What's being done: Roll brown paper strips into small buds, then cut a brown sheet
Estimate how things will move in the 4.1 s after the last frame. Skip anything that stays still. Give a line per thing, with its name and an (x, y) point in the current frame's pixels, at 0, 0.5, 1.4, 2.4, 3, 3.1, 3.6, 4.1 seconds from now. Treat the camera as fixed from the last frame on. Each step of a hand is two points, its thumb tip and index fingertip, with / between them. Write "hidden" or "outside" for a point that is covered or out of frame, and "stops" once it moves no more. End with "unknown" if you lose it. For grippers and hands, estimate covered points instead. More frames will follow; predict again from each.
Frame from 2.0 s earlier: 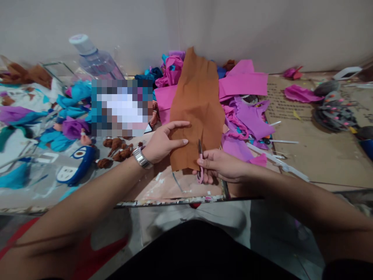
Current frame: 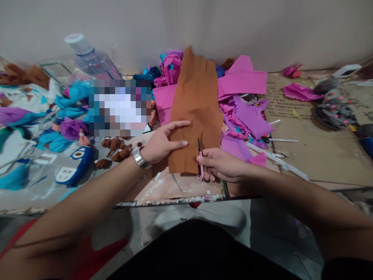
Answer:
small pink-handled scissors: (200, 159) (202, 157) (202, 157) (204, 150) stops
right hand: (193, 157)/(199, 164) (194, 155)/(200, 165) (193, 155)/(200, 162) (198, 147)/(203, 157) (197, 147)/(202, 157) (198, 148)/(202, 157) (197, 148)/(201, 156) (197, 150)/(199, 157)

